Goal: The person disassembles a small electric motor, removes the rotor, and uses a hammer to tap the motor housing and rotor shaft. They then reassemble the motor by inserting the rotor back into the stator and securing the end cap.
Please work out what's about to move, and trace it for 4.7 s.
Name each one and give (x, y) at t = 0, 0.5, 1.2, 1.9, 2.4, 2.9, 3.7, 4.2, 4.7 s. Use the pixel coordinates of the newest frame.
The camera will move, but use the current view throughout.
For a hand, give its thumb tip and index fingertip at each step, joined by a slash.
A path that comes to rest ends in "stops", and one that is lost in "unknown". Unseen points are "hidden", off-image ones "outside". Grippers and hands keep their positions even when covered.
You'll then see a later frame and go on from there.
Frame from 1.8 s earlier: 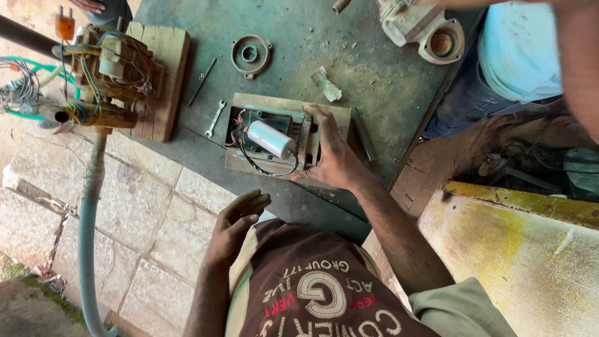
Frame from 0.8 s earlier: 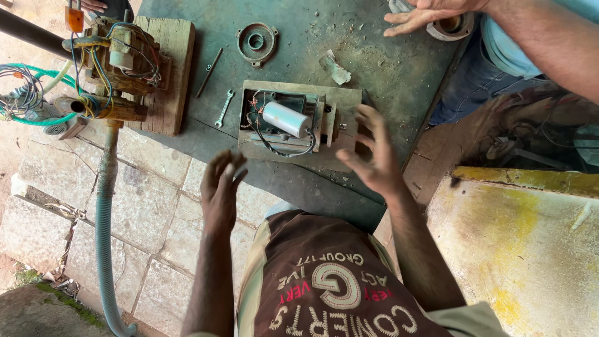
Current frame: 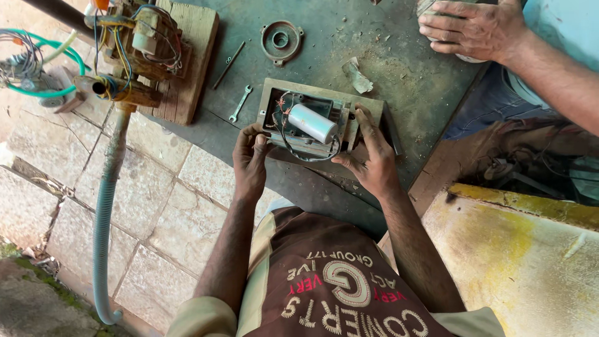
small blue electric motor with capacitor and wooden base: (310, 124) (312, 123) (313, 121) (326, 115) (345, 97) (332, 99) (382, 103) (382, 103) (423, 130)
dark metal bar: (392, 129) (392, 129) (392, 129) (392, 129) (392, 129) (392, 129) (384, 145) (436, 143) (437, 186)
left hand: (261, 138)/(266, 129) (261, 137)/(268, 132) (261, 135)/(271, 126) (261, 137)/(268, 128) (248, 125)/(260, 116) (241, 108)/(256, 108) (270, 44)/(271, 42) (354, 46)/(356, 30) (407, 132)/(414, 123)
right hand: (333, 161)/(362, 110) (333, 163)/(360, 111) (333, 160)/(360, 109) (341, 160)/(370, 103) (360, 140)/(378, 93) (419, 109)/(423, 97) (386, 152)/(389, 152) (459, 153)/(448, 143) (453, 192)/(451, 182)

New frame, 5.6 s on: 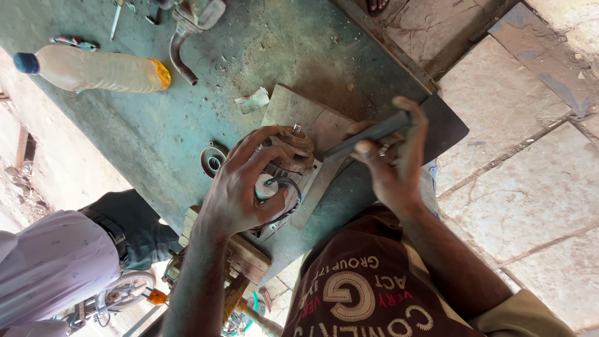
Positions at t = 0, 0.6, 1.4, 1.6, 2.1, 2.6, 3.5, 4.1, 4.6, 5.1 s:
small blue electric motor with capacitor and wooden base: (276, 178) (274, 188) (227, 234) (221, 227) (213, 203) (226, 174) (245, 178) (247, 178) (236, 171) (232, 155)
dark metal bar: (367, 138) (381, 139) (369, 137) (365, 133) (322, 90) (273, 99) (278, 94) (274, 94) (279, 118) (335, 86)
left hand: (282, 192)/(284, 152) (275, 198)/(275, 164) (272, 205)/(269, 178) (271, 201)/(269, 177) (282, 209)/(237, 163) (271, 177)/(228, 160) (243, 180)/(234, 162) (241, 181)/(235, 163) (258, 178)/(232, 161) (284, 180)/(240, 145)
right hand: (367, 142)/(400, 101) (375, 143)/(408, 113) (365, 140)/(393, 110) (362, 133)/(387, 102) (318, 95)/(332, 58) (270, 99)/(269, 68) (275, 80)/(281, 57) (269, 99)/(276, 73) (275, 109)/(276, 79) (326, 88)/(344, 42)

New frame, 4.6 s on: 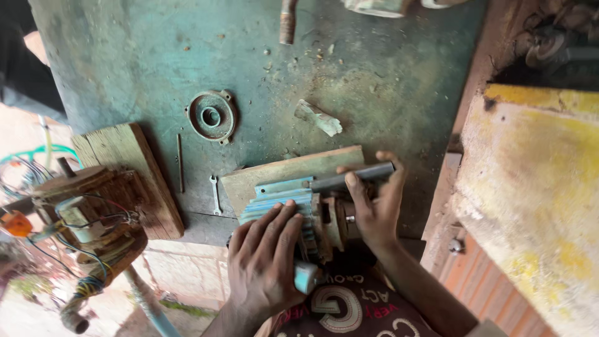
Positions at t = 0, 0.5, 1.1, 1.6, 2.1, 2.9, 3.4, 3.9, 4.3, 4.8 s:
small blue electric motor with capacitor and wooden base: (290, 225) (310, 221) (318, 214) (321, 221) (320, 218) (308, 232) (308, 225) (310, 207) (319, 215) (316, 215)
dark metal bar: (352, 178) (450, 234) (442, 277) (444, 259) (413, 244) (428, 234) (406, 198) (412, 203) (428, 221) (395, 218)
left hand: (314, 255)/(295, 213) (339, 273)/(326, 216) (329, 272)/(365, 218) (338, 279)/(371, 234) (340, 274)/(370, 233) (325, 305)/(345, 257) (323, 304)/(343, 253) (332, 270)/(348, 228) (339, 267)/(356, 231) (333, 268)/(348, 225)
right hand: (358, 169)/(384, 145) (445, 233)/(484, 206) (429, 259)/(496, 249) (440, 256)/(478, 243) (415, 245)/(445, 234) (426, 214)/(461, 193) (395, 188)/(427, 151) (399, 196)/(422, 158) (416, 209)/(444, 177) (413, 211)/(421, 190)

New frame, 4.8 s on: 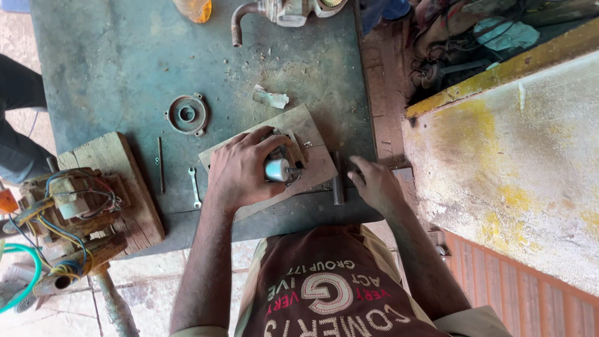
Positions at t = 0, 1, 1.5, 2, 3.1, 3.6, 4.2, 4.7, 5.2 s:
small blue electric motor with capacitor and wooden base: (267, 167) (218, 159) stops
round metal motor end cap: (187, 114) (187, 114) (187, 114) (202, 112) (149, 129) (138, 156) (150, 197) (156, 208) (164, 191)
left hand: (280, 185)/(287, 142) (150, 200)/(132, 179) (184, 169)/(174, 160) (185, 118)/(173, 109) (121, 150)/(108, 127) (77, 186)/(55, 163) (85, 214)/(67, 202) (85, 230)/(69, 229) (96, 215)/(97, 182)
right hand: (348, 175)/(351, 159) (316, 137)/(319, 126) (215, 129)/(224, 116) (227, 133)/(239, 119) (187, 156)/(190, 136) (151, 215)/(135, 181) (143, 196)/(149, 172) (177, 194)/(155, 191) (166, 192)/(176, 180)

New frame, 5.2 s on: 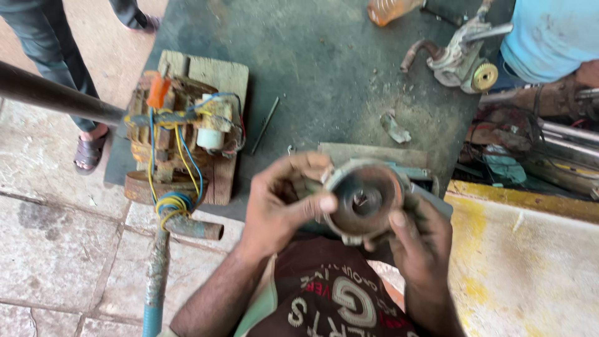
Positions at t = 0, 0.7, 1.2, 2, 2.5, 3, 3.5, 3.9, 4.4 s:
round metal motor end cap: (362, 199) (338, 212) (325, 213) (296, 194) (305, 189) (311, 184) (307, 200) (335, 217) (328, 219)
left hand: (330, 203)/(326, 164) (301, 207)/(322, 202) (301, 238)/(320, 192) (269, 188)/(297, 168) (283, 163)/(321, 163) (287, 157)/(328, 159) (286, 182)/(326, 170) (356, 269)/(328, 175) (334, 254)/(314, 178)
right hand: (403, 214)/(387, 198) (377, 224)/(361, 212) (328, 242)/(336, 212) (407, 241)/(414, 227) (404, 227)/(446, 200) (381, 223)/(415, 180) (391, 222)/(422, 199) (332, 251)/(344, 218) (336, 248)/(344, 227)

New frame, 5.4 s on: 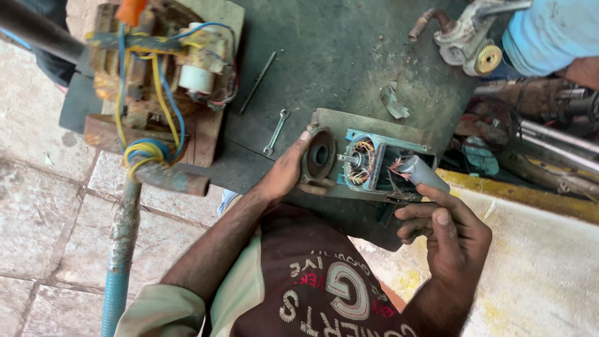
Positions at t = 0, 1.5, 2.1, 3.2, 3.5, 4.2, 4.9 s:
small blue electric motor with capacitor and wooden base: (387, 167) (387, 167) (387, 167) (387, 160) (386, 166) (404, 164) (385, 158)
round metal motor end cap: (319, 155) (330, 153) (340, 150) (344, 152) (336, 157) (319, 147) (328, 145)
left hand: (303, 134)/(326, 140) (328, 145)/(326, 121) (347, 146)/(333, 120) (346, 162)/(338, 120) (340, 157)/(333, 117) (331, 139)/(322, 113) (332, 141)/(323, 110)
right hand: (441, 210)/(426, 187) (433, 214)/(419, 192) (431, 213)/(417, 191) (355, 205)/(359, 195) (359, 204)/(404, 208) (345, 174)/(442, 187) (383, 202)/(445, 185)

